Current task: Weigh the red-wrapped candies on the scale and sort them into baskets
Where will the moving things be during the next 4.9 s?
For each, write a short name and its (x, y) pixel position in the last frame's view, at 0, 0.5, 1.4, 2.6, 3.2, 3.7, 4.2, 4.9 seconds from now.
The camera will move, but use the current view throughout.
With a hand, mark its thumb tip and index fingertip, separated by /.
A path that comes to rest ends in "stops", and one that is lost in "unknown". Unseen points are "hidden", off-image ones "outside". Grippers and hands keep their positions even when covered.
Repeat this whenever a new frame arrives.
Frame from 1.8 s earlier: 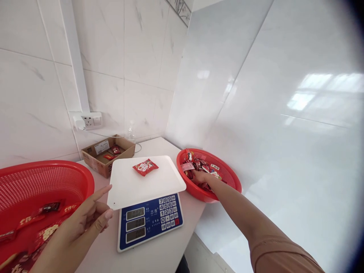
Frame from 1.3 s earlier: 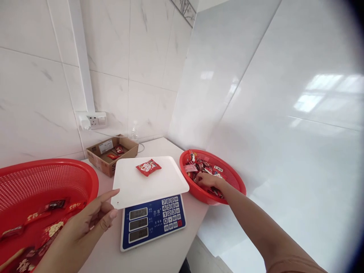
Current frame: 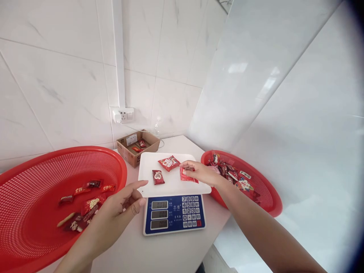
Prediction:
bright red rectangular snack packet: (188, 174) (190, 173) (137, 195) (140, 199) (141, 200) (137, 198) (139, 199) (137, 197)
small orange-red candy: hidden hidden hidden hidden hidden (224, 174) (175, 179) (172, 181)
left hand: (143, 198)/(146, 183) (143, 199)/(148, 185) (140, 192)/(138, 184) (143, 196)/(142, 188) (145, 196)/(143, 188) (142, 194)/(140, 186) (145, 192)/(144, 187) (141, 189)/(141, 185)
right hand: (183, 172)/(179, 168) (191, 177)/(183, 164) (216, 187)/(211, 178) unknown

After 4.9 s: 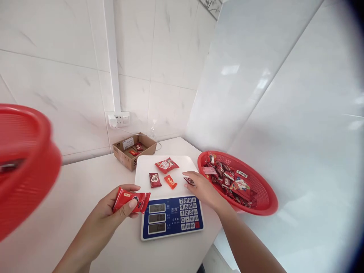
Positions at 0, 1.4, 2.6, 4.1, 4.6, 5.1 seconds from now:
bright red rectangular snack packet: (132, 201) (134, 203) (151, 261) (142, 259) (142, 258) (142, 255)
dark red candy with white emblem: (189, 181) (178, 185) (185, 180) stops
left hand: (136, 193)/(136, 189) (140, 196)/(140, 191) outside/(160, 267) (141, 261)/(148, 268) (141, 260)/(147, 267) (142, 258)/(146, 264)
right hand: (187, 184)/(181, 174) (174, 184)/(168, 178) (156, 265)/(161, 268) (215, 185)/(217, 190) (223, 191)/(220, 194) (225, 193)/(222, 192)

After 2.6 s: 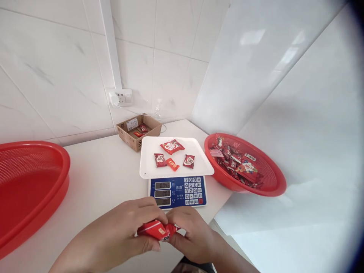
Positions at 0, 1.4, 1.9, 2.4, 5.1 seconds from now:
bright red rectangular snack packet: (158, 229) (149, 227) (149, 226) (149, 224) (153, 221)
left hand: (156, 241)/(167, 235) (149, 229)/(155, 234) (148, 228)/(154, 234) (149, 227)/(153, 231) (154, 225)/(158, 230)
right hand: (162, 233)/(167, 235) (221, 166)/(222, 170) (229, 172)/(225, 174) (231, 173)/(227, 173) unknown

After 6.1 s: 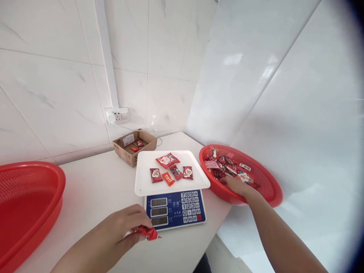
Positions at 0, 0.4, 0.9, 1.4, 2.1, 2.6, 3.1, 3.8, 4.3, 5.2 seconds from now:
large red candy packet with white print: (168, 160) (168, 160) (168, 160) (168, 160) (168, 160) (168, 160) (168, 160) (161, 159) (130, 170) (30, 205)
bright red rectangular snack packet: (146, 232) (158, 217) (230, 182) (225, 180) stops
small orange-red candy: (168, 178) (168, 178) (168, 178) (168, 178) (168, 178) (159, 174) hidden hidden hidden hidden
red and black candy: (176, 172) (176, 172) (176, 172) (176, 172) (176, 172) (176, 172) (176, 172) (166, 168) (85, 200) (85, 200)
left hand: (143, 230)/(151, 241) (155, 222)/(156, 214) unknown
right hand: (221, 180)/(218, 185) (201, 217)/(191, 190) (224, 183)/(222, 173) stops

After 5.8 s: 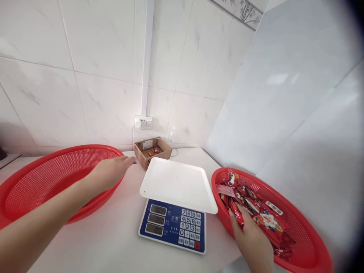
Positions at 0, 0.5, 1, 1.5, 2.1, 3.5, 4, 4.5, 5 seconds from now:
bright red rectangular snack packet: (237, 213) (238, 214) (240, 208) (166, 196) (172, 169) stops
right hand: (234, 212)/(236, 206) (233, 213)/(238, 206) (234, 207)/(241, 203) (173, 197)/(172, 202) (180, 167)/(178, 164) unknown

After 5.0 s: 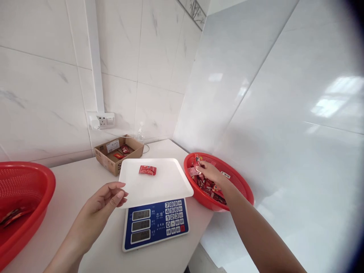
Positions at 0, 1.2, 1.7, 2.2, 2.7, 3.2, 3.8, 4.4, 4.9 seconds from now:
small red candy with white lettering: hidden (156, 185) (147, 185) stops
right hand: (196, 168)/(195, 170) (157, 185)/(152, 175) (147, 185)/(146, 182) unknown

